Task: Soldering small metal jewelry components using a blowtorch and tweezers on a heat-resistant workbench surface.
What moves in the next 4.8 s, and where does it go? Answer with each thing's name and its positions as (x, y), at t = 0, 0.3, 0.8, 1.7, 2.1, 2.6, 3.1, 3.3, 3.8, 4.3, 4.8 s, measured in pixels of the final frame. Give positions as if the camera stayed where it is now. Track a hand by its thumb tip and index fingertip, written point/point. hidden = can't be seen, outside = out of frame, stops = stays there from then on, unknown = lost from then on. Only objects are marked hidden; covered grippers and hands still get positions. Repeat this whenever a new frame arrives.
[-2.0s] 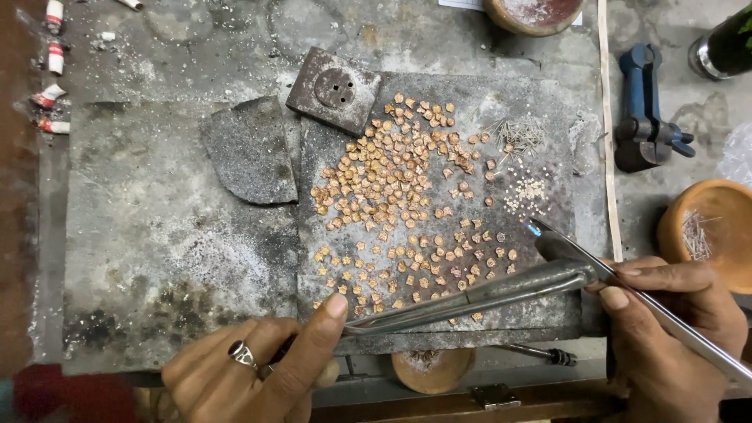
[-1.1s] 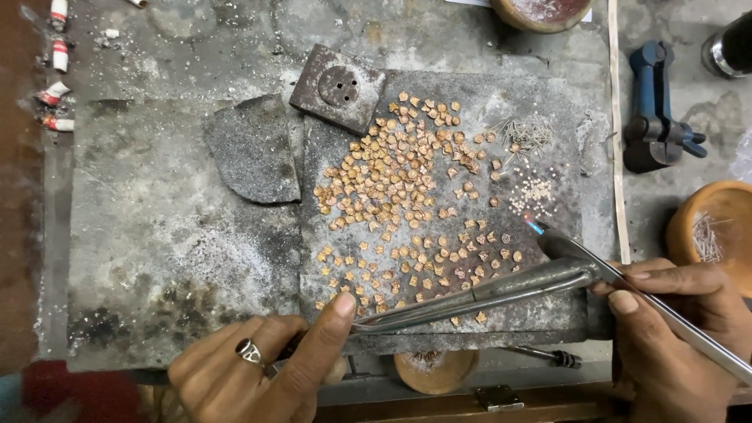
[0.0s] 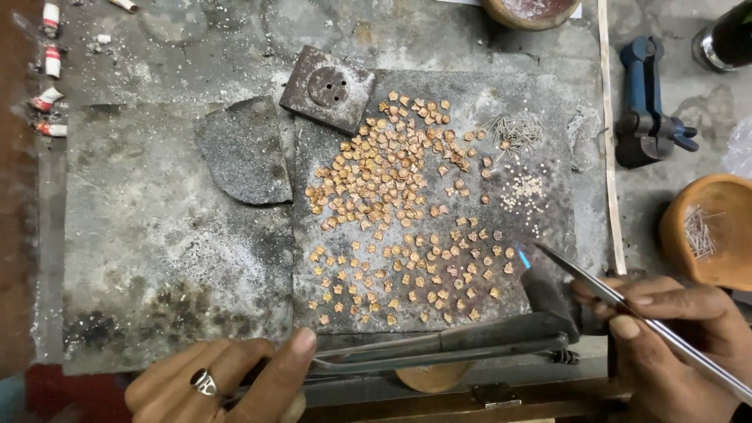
metal gas blowtorch: (441, 347) (428, 338) (430, 337) (430, 341) (431, 338) (433, 336) (434, 337) (426, 333) (394, 325) (371, 313) (385, 317)
long steel tweezers: (646, 321) (631, 338) (630, 336) (623, 333) (620, 332) (620, 332) (620, 331) (621, 332) (623, 339) (653, 323) (657, 234)
left hand: (281, 354)/(301, 333) (260, 338)/(289, 322) (282, 343)/(298, 319) (284, 343)/(300, 324) (286, 342)/(305, 321) (275, 337)/(302, 317) (289, 336)/(301, 315) (268, 339)/(286, 318) (243, 358)/(232, 311) (214, 354)/(195, 316) (235, 359)/(217, 322)
right hand: (621, 321)/(642, 309) (601, 332)/(625, 328) (602, 333)/(621, 329) (591, 329)/(607, 322) (590, 329)/(608, 320) (591, 330)/(607, 319) (590, 328)/(607, 319) (590, 329)/(607, 319) (582, 334)/(605, 317) (631, 326)/(646, 305) (604, 211)/(625, 206)

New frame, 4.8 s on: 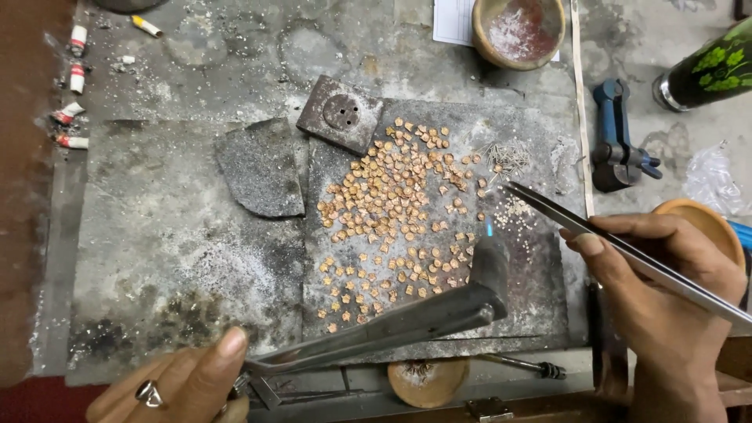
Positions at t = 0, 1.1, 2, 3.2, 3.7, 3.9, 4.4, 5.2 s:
metal gas blowtorch: (390, 329) (389, 326) (449, 311) (471, 307) (471, 307) (470, 306) (424, 303) (412, 375)
long steel tweezers: (629, 253) (650, 222) (634, 320) (636, 313) (636, 313) (635, 313) (631, 310) (595, 354)
left hand: (244, 371)/(236, 331) (253, 361)/(238, 328) (343, 347)/(338, 311) (364, 334)/(363, 309) (363, 337)/(361, 310) (363, 339)/(363, 308) (300, 346)/(290, 321) (268, 359)/(288, 355)
right hand: (584, 233)/(601, 228) (629, 232)/(627, 206) (597, 305)/(614, 300) (603, 298)/(619, 294) (603, 300)/(619, 293) (602, 301)/(619, 295) (600, 301)/(617, 297) (581, 349)/(589, 346)

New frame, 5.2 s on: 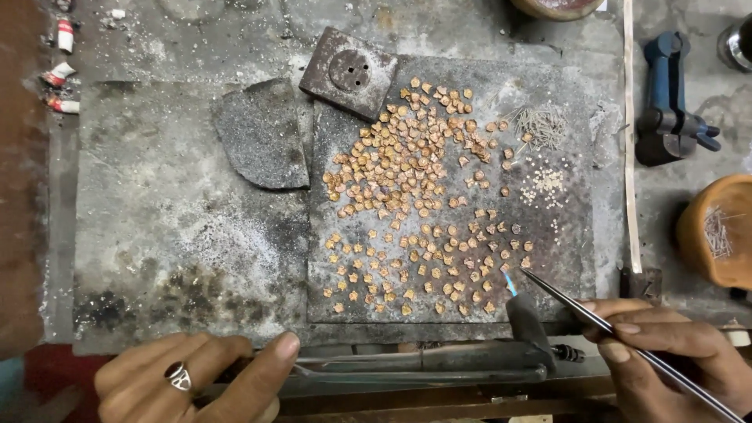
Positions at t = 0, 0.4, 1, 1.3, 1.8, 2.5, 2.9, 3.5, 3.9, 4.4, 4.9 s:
metal gas blowtorch: (423, 362) (429, 362) (430, 364) (431, 363) (431, 360) (379, 327) (339, 294) (360, 293) (365, 292) (428, 313) (487, 326)
long steel tweezers: (629, 344) (622, 345) (619, 345) (620, 345) (621, 345) (620, 346) (606, 346) (662, 221) (654, 204) (689, 306) (671, 339)
left hand: (269, 338)/(288, 338) (271, 345)/(295, 341) (279, 341)/(294, 339) (279, 340)/(296, 339) (277, 339)/(298, 339) (224, 353)/(211, 312) (201, 361)/(189, 358) (226, 366)/(194, 311) (219, 353)/(190, 306) (281, 331)/(272, 313) (338, 329)/(350, 314)
right hand: (612, 339)/(623, 336) (606, 337)/(613, 335) (604, 336)/(610, 335) (598, 335)/(610, 337) (597, 336)/(609, 337) (600, 335)/(607, 336) (595, 357)/(611, 331) (618, 210)/(641, 195) (611, 193)/(634, 180) (677, 310)/(698, 294) (637, 319)/(655, 318)

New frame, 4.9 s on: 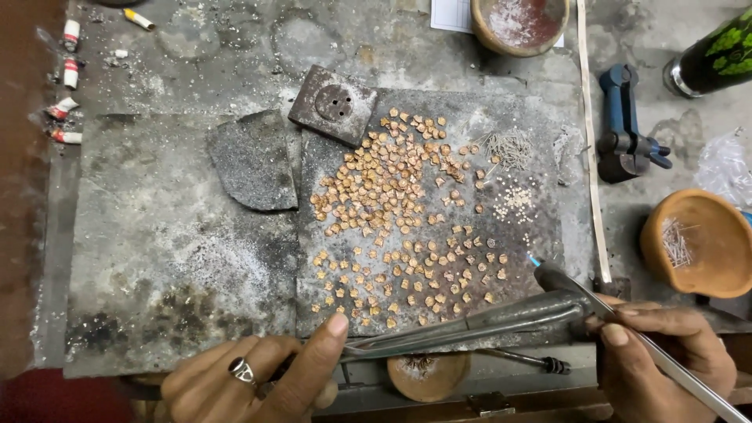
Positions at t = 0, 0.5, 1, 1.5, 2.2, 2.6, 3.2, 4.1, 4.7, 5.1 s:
metal gas blowtorch: (464, 328) (475, 328) (479, 327) (481, 327) (481, 326) (456, 325) (376, 356) (384, 359) stops
long steel tweezers: (640, 341) (638, 334) (639, 331) (638, 331) (637, 329) (640, 334) (583, 347) (569, 342) stops
left hand: (326, 337)/(337, 320) (350, 333)/(352, 320) (364, 336)/(356, 315) (362, 345)/(357, 323) (366, 338)/(358, 322) (310, 333)/(317, 319) (225, 351)/(240, 330) (221, 355)/(248, 341) stops
right hand: (610, 323)/(626, 322) (605, 315)/(623, 315) (607, 315)/(625, 317) (610, 318)/(628, 317) (612, 318)/(630, 317) (615, 322)/(630, 320) (569, 349)/(575, 337) (547, 336)/(556, 330) stops

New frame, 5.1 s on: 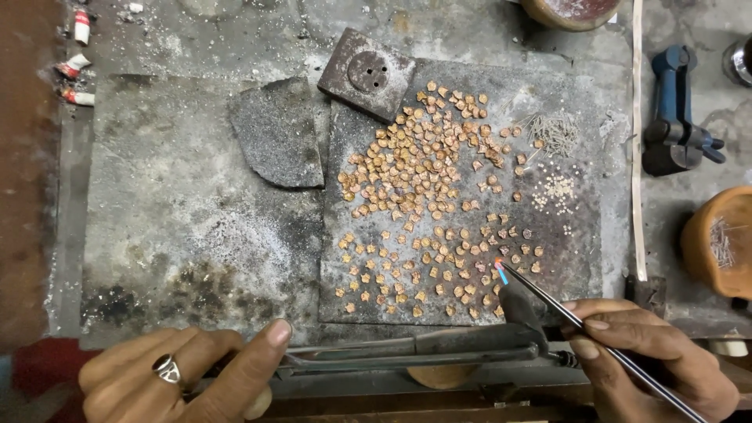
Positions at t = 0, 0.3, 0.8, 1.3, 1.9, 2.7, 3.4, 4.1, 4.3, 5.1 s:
metal gas blowtorch: (416, 350) (415, 348) (360, 311) (353, 307) (377, 310) (413, 310) (522, 331) (538, 329) (542, 330) (545, 331)
long steel tweezers: (605, 341) (605, 340) (602, 341) (670, 317) (689, 215) (694, 188) (694, 345) (695, 337) stops
left hand: (247, 339)/(276, 323) (248, 333)/(274, 319) (199, 358)/(182, 299) (224, 400)/(189, 318) (243, 371)/(223, 309) (261, 337)/(250, 304) (381, 331)/(386, 308) (408, 330)/(405, 313) (413, 328)/(409, 313) (413, 344)/(409, 311)
right hand: (580, 335)/(593, 331) (579, 334)/(594, 330) (578, 336)/(591, 328) (651, 318)/(667, 300) (672, 212)/(705, 203) (689, 194)/(696, 179) (666, 330)/(682, 327) (664, 322)/(681, 319) stops

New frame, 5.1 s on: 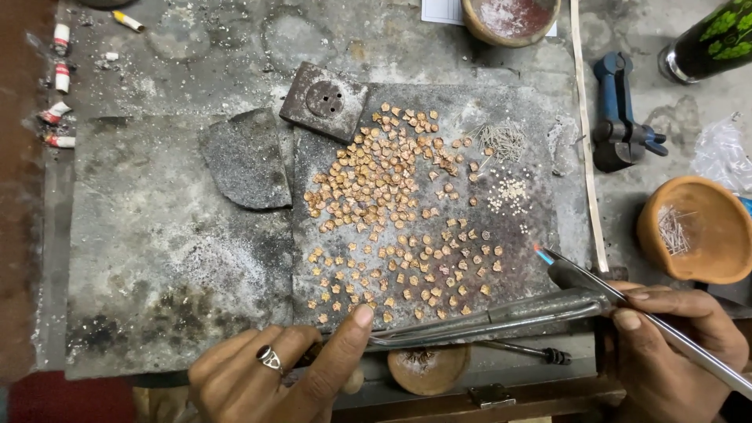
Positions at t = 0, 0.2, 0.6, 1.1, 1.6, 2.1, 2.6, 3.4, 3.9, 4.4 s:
metal gas blowtorch: (488, 323) (471, 324) (372, 343) (395, 369) (403, 375) (402, 372) (401, 372) (392, 367) (342, 363) (320, 315)
long steel tweezers: (652, 321) (653, 326) (609, 340) (605, 346) (603, 348) (605, 349) (603, 348) (602, 349) (606, 350) (644, 280)
left hand: (372, 346)/(364, 315) (335, 326)/(340, 316) (214, 360)/(222, 338) (232, 367)/(265, 352) (240, 367)/(273, 352) (244, 366)/(275, 350) (240, 368)/(276, 353) (243, 368)/(257, 349) (186, 383)/(168, 344) (253, 372)/(209, 265)
right hand: (624, 312)/(639, 307) (627, 320)/(643, 313) (590, 338)/(601, 332) (583, 345)/(597, 340) (579, 351)/(593, 342) (576, 348)/(587, 338) (574, 350)/(587, 338) (577, 350)/(589, 340) (573, 347)/(587, 335) (606, 300)/(623, 279)

